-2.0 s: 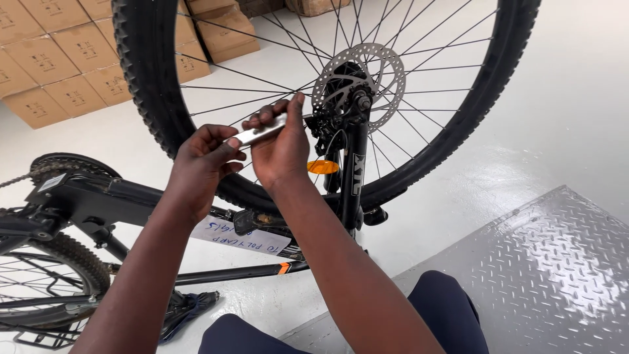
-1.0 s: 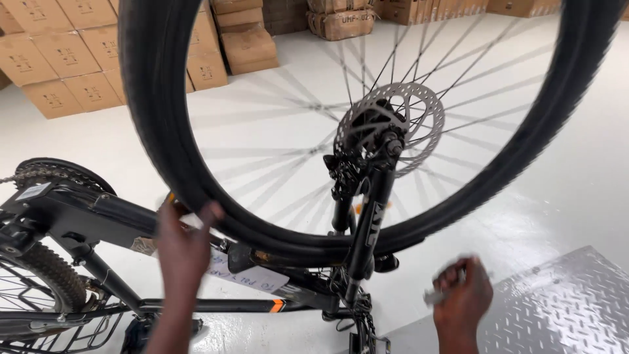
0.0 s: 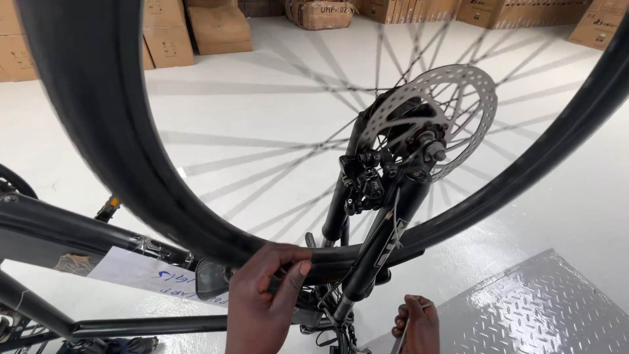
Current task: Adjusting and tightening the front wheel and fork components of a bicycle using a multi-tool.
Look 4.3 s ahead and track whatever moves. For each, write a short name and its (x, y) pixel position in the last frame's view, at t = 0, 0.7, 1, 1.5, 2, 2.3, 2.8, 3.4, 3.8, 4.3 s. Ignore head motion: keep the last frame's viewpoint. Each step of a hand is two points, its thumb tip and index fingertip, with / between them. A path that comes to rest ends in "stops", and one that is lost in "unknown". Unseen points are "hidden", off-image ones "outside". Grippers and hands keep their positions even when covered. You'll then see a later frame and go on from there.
silver folding multi-tool: (402, 334) (281, 265) (285, 231) (306, 212) (290, 189) (325, 163) (324, 179) (331, 186) (339, 175) (338, 181)
bicycle front wheel with disc rotor: (413, 123) (425, 121) (413, 129) (429, 124) stops
left hand: (304, 261)/(310, 259) (119, 144)/(12, 93) (152, 194)/(142, 184) (295, 251)/(306, 176) (308, 206)/(306, 165) (343, 165)/(340, 144) (344, 172)/(343, 166) (337, 172)/(341, 164) (346, 168)/(350, 164) (359, 177)/(349, 162)
right hand: (406, 298)/(410, 300) (309, 225)/(305, 226) (315, 177)/(306, 182) (333, 191)/(311, 167) (452, 245)/(431, 236) (418, 219)/(421, 206) (408, 217)/(392, 215) (405, 221)/(389, 219) stops

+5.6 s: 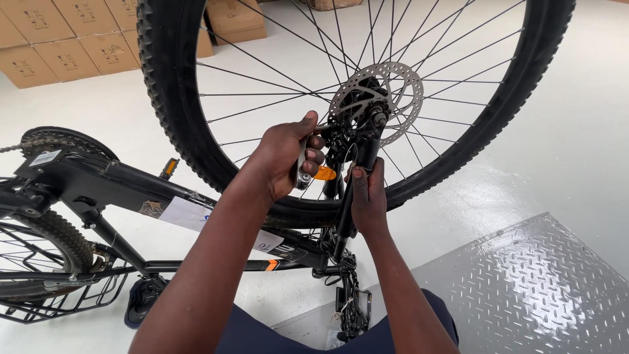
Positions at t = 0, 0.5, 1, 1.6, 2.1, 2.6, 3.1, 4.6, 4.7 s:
silver folding multi-tool: (303, 160) (292, 164) (257, 177) (288, 195) (293, 197) (293, 196) (302, 179) (313, 166) (312, 167)
left hand: (311, 114)/(318, 130) (305, 127)/(306, 134) (274, 138)/(277, 145) (304, 160)/(307, 168) (305, 167)/(306, 171) (306, 176)/(306, 177) (310, 168)/(305, 167) (315, 163)/(312, 159) (317, 164)/(310, 159)
right hand: (364, 167)/(358, 167) (395, 168)/(371, 168) (408, 142)/(413, 135) (332, 195)/(349, 192) (334, 198)/(350, 197) (339, 198)/(350, 197) (338, 199)/(349, 196) (334, 198)/(346, 192) (335, 199)/(347, 191)

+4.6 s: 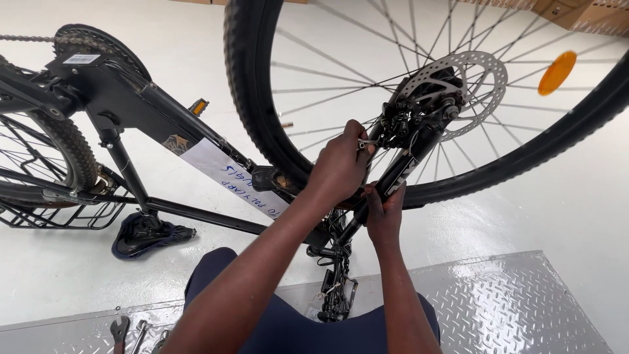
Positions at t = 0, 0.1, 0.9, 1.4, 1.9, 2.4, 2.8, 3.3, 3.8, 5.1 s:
left hand: (366, 141)/(362, 137) (368, 143)/(361, 136) (374, 149)/(361, 139) (366, 151)/(359, 141) (368, 150)/(343, 157) (355, 154)/(350, 137) (358, 153)/(350, 136) (354, 154)/(351, 143) (362, 146)/(365, 130) (356, 156)/(348, 150)
right hand: (368, 183)/(380, 180) (368, 184)/(380, 179) (370, 185)/(379, 181) (374, 185)/(382, 183) (387, 160)/(392, 159) (390, 153)/(397, 155) (392, 151)/(404, 153) (397, 146)/(401, 169) (389, 156)/(395, 167) (392, 162)/(413, 157)

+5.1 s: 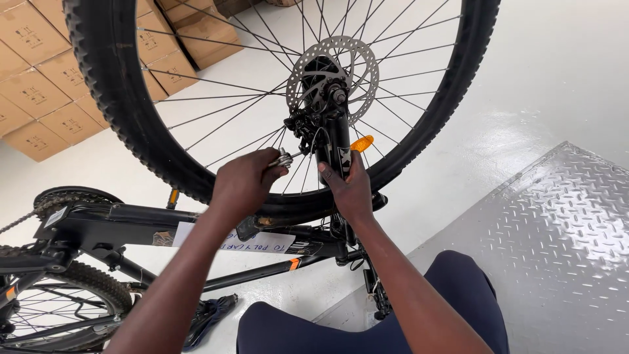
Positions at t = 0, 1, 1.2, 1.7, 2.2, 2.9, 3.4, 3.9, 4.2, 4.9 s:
silver folding multi-tool: (282, 160) (286, 158) (285, 160) (270, 184) (282, 160) (286, 160) (267, 179) (278, 168) (280, 178) (270, 143)
left hand: (287, 172)/(282, 169) (292, 170)/(283, 164) (292, 166)/(282, 157) (288, 163)/(293, 156) (287, 162)/(293, 160) (281, 153)/(287, 160) (279, 157)/(286, 172) (298, 182)/(279, 155) (295, 212)/(290, 159) (276, 120)/(274, 158)
right hand: (318, 159)/(343, 142) (317, 162)/(334, 146) (318, 162)/(334, 147) (328, 166)/(344, 146) (405, 123)/(387, 128) (378, 149)/(377, 152) (351, 184)/(353, 181) (350, 187)/(354, 175) (340, 197)/(350, 169) (343, 194)/(351, 177)

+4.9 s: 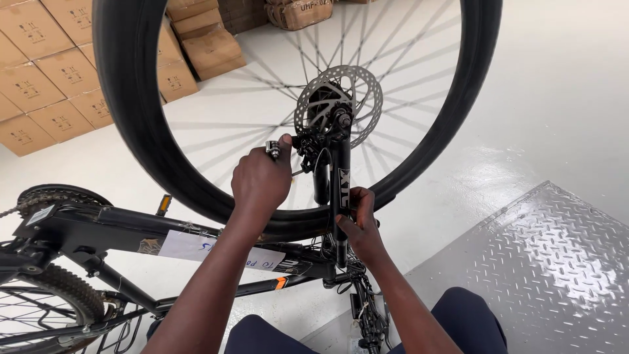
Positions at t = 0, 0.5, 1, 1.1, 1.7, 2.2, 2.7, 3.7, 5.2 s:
silver folding multi-tool: (274, 155) (277, 161) (280, 162) (277, 165) (261, 165) (244, 161) (229, 160) (239, 246) (258, 176)
left hand: (283, 134)/(276, 170) (294, 145)/(280, 177) (296, 164)/(288, 176) (295, 166)/(289, 176) (273, 155)/(275, 168) (236, 151)/(252, 154) (270, 155)/(232, 149) (253, 234)/(241, 243) (277, 177)/(250, 142)
right hand: (340, 211)/(348, 195) (368, 182)/(369, 171) (384, 177)/(386, 163) (357, 193)/(361, 178) (342, 196)/(342, 190) (340, 198)/(342, 191) (335, 204)/(342, 191) (331, 207)/(346, 182) (329, 175)/(356, 152)

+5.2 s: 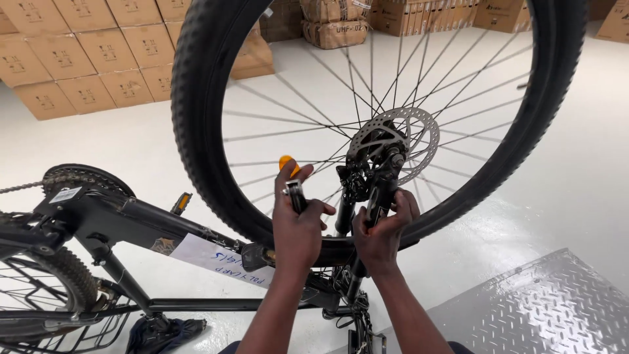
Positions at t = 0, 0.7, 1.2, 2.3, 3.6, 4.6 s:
silver folding multi-tool: (298, 200) (315, 173) (313, 164) (275, 223) (313, 307) (370, 292)
left hand: (317, 204)/(296, 163) (334, 168)/(333, 159) (340, 162)/(340, 159) (304, 212)/(307, 207) (307, 298)/(316, 286) (369, 288)/(358, 250)
right hand: (363, 208)/(400, 192) (363, 213)/(393, 197) (362, 213)/(394, 197) (367, 223)/(396, 206) (344, 298)/(334, 306) (374, 278)/(367, 252)

